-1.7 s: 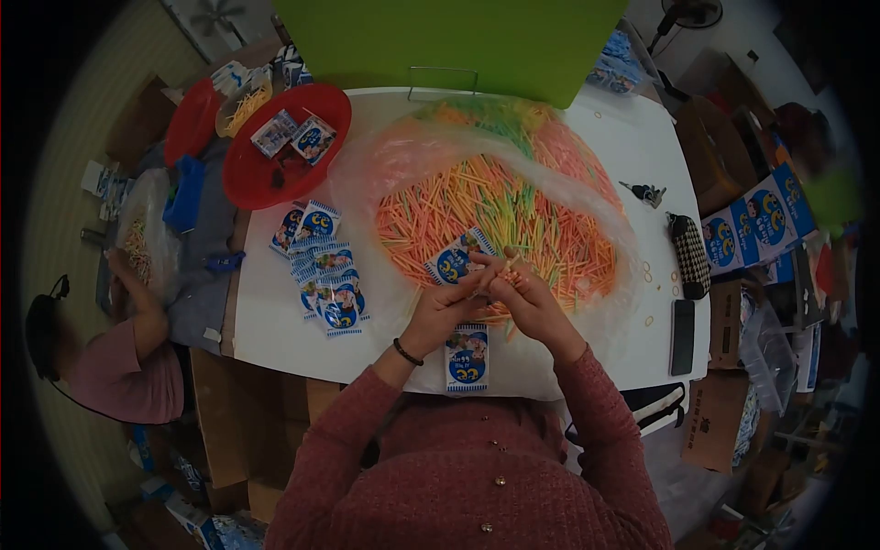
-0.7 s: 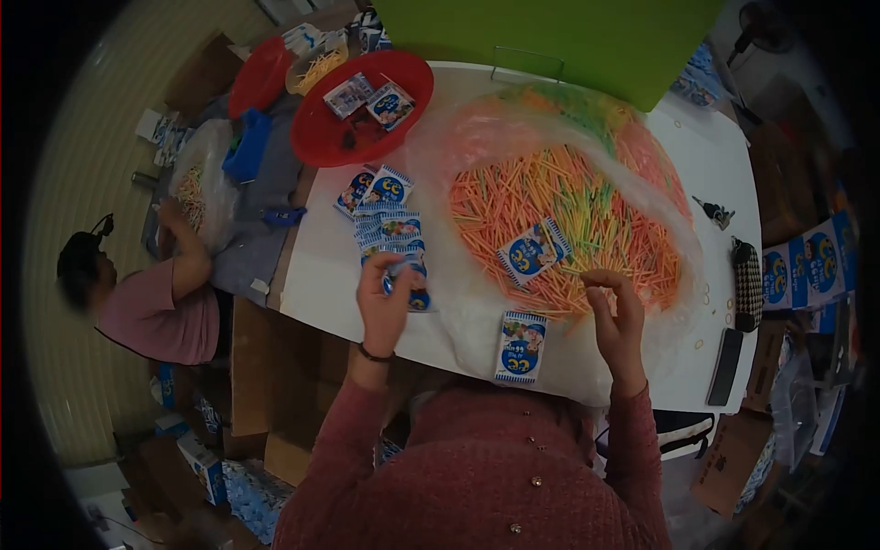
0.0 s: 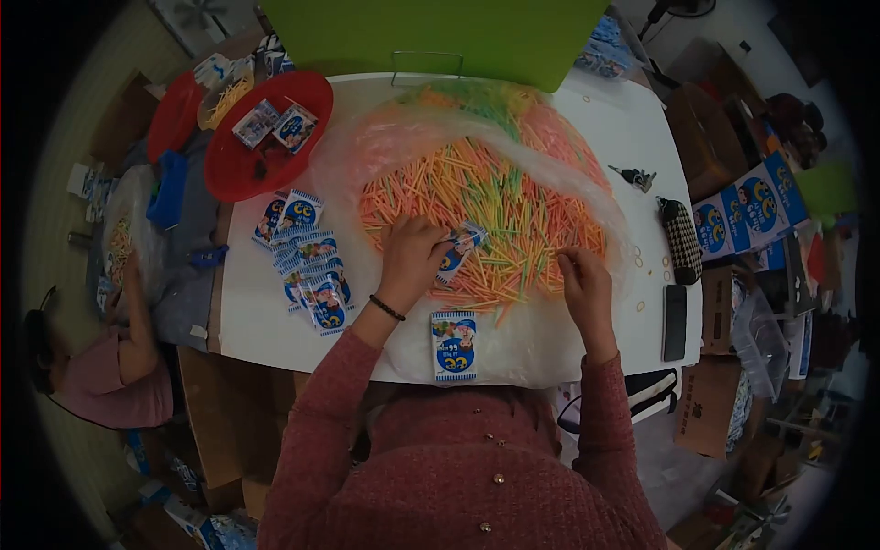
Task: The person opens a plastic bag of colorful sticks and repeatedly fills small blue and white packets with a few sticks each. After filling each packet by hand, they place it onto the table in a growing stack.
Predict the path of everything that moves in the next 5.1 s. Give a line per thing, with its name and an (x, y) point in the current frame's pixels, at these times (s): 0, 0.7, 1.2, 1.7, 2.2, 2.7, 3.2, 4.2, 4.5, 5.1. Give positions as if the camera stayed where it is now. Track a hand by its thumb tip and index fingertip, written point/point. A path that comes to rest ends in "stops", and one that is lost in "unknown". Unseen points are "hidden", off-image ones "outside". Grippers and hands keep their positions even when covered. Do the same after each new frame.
blue and white packet: (457, 252) (442, 275) (486, 223) (451, 223) (438, 249) (449, 266) (445, 276) (473, 270) (461, 259) (392, 294)
small bunch of colorful sticks: hidden hidden hidden (527, 230) (512, 245) (515, 247) (541, 240) (506, 242) hidden hidden
left hand: (445, 249)/(440, 239) (438, 277)/(447, 269) (481, 222)/(493, 213) (441, 222)/(454, 218) (427, 240)/(444, 238) (439, 259)/(453, 256) (437, 275)/(445, 264) (454, 269)/(471, 263) (445, 259)/(463, 244) (398, 290)/(394, 276)
right hand: (564, 257)/(563, 251) (517, 170)/(525, 170) (500, 235)/(497, 222) (514, 232)/(509, 232) (506, 257)/(512, 251) (513, 247)/(508, 244) (529, 240)/(522, 241) (504, 241)/(496, 238) (478, 261)/(476, 225) (509, 251)/(507, 256)

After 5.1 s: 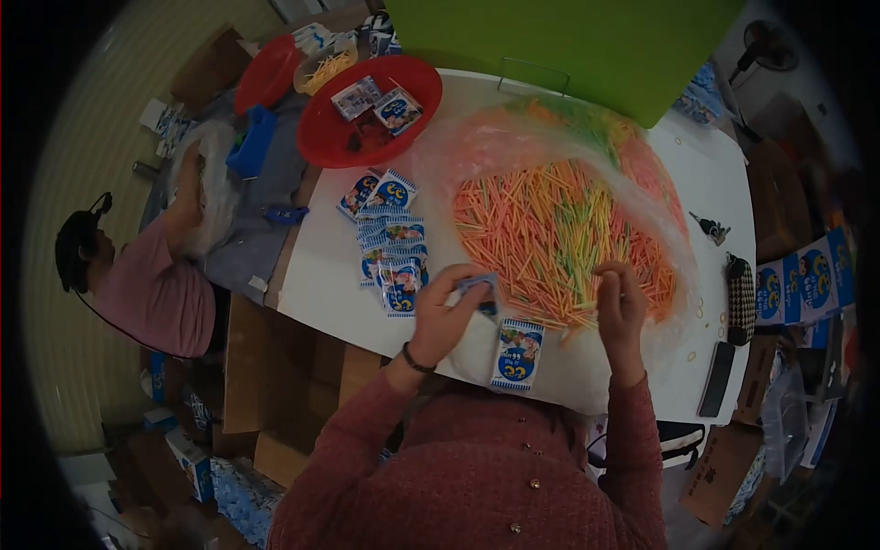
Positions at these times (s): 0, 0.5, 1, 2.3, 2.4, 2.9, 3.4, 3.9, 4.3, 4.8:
blue and white packet: (480, 293) (443, 297) (409, 300) stops
blue and white packet: (517, 353) (517, 353) (519, 355) (528, 291) (528, 292) (551, 295) (553, 280) (534, 273) (516, 284) (536, 301)
small bunch of colorful sticks: hidden hidden hidden (634, 258) (626, 261) (600, 273) hidden hidden hidden hidden
small bunch of colorful sticks: hidden hidden hidden hidden hidden hidden hidden hidden (576, 282) (603, 278)
left hand: (484, 291)/(483, 276) (467, 298)/(453, 279) (513, 344)/(494, 318) (524, 277)/(535, 274) (526, 282)/(537, 278) (549, 303)/(561, 294) (555, 291)/(567, 268) (545, 286)/(550, 265) (523, 298)/(526, 277) (539, 309)/(550, 289)
right hand: (594, 277)/(590, 281) (601, 284)/(606, 283) (569, 294)/(585, 286) (628, 255)/(619, 254) (633, 255)/(623, 256) (601, 269)/(589, 269) (566, 285)/(570, 246) (588, 284)/(595, 273) (575, 289)/(588, 287) (597, 287)/(604, 267)

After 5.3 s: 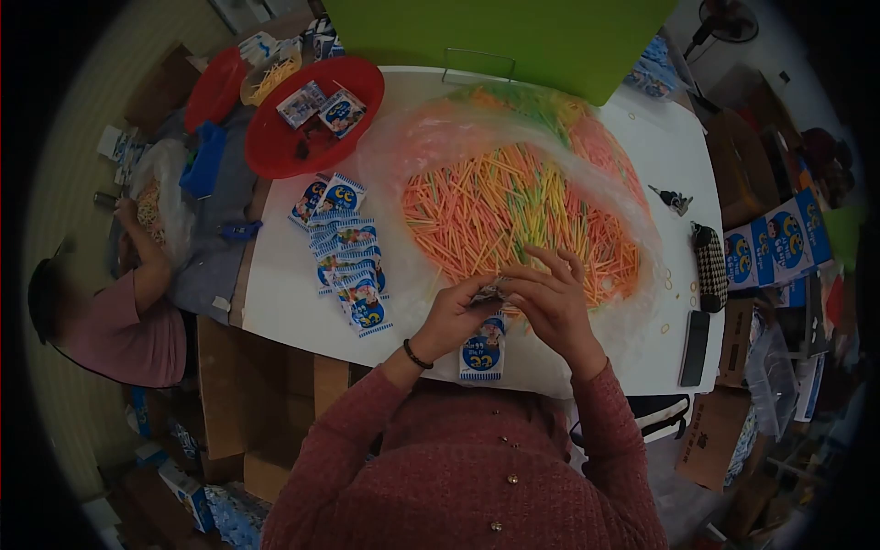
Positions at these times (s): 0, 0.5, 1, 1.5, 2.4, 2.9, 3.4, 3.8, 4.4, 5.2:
blue and white packet: (488, 294) (358, 290) (368, 304) stops
blue and white packet: (481, 346) (481, 346) (482, 342) (457, 312) (484, 283) (494, 266) (477, 236) (491, 260) (498, 287) (510, 295)
blue and white packet: hidden hidden hidden hidden hidden (523, 273) (542, 275) stops
small bunch of colorful sticks: hidden hidden hidden hidden (590, 243) (575, 244) (568, 254) (603, 251) (590, 257) (561, 267)
left hand: (496, 306)/(500, 280) (373, 301)/(338, 278) (480, 345)/(452, 336) (455, 309)/(452, 304) (475, 271)/(489, 269) (502, 266)/(498, 252) (465, 222)/(477, 220) (483, 250)/(499, 253) (505, 284)/(518, 277) (513, 300)/(525, 292)
right hand: (514, 302)/(507, 282) (619, 273)/(606, 254) (522, 301)/(538, 269) (544, 297)/(543, 284) (583, 248)/(580, 234) (565, 250)/(562, 243) (563, 262)/(564, 248) (613, 235)/(604, 226) (598, 248)/(584, 248) (574, 255)/(561, 253)

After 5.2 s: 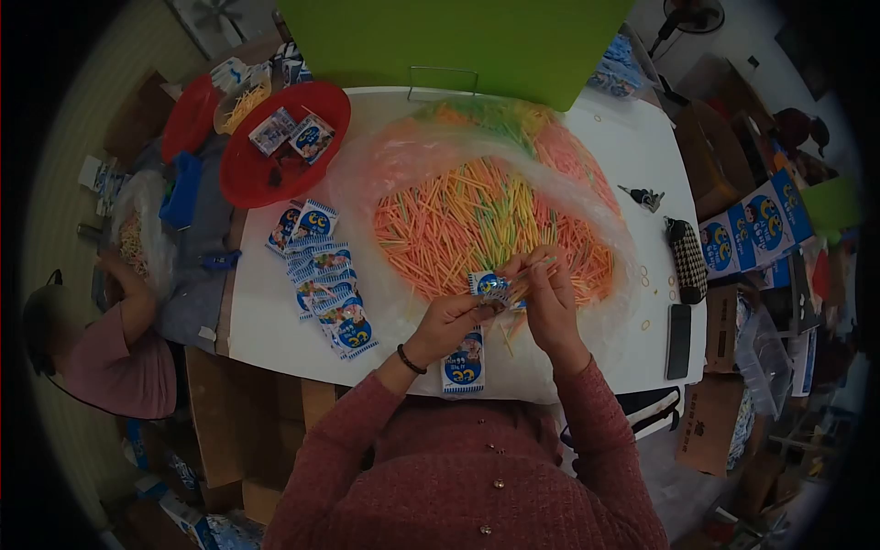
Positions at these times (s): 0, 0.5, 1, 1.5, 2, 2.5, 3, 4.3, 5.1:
blue and white packet: (484, 308) (486, 306) (488, 301) (484, 288) (468, 287) (419, 316) (441, 338) (336, 276) hidden
blue and white packet: (496, 289) (496, 289) (496, 289) (496, 289) (496, 289) (496, 289) (496, 289) (496, 289) (526, 292)
small bunch of colorful sticks: (529, 276) (532, 281) (517, 287) (506, 280) hidden hidden hidden hidden hidden
left hand: (487, 312)/(498, 303) (485, 310)/(498, 300) (484, 304)/(497, 297) (480, 295)/(495, 281) (475, 301)/(476, 262) (424, 326)/(410, 285) (450, 344)/(449, 299) (331, 261)/(323, 261) (495, 267)/(492, 265)
right hand: (541, 264)/(528, 263) (544, 265)/(539, 264) (516, 282)/(508, 278) (495, 293)/(488, 273) (499, 291)/(500, 283) (499, 328)/(496, 318) (494, 330)/(475, 317) (590, 302)/(587, 293) (538, 246)/(559, 246)

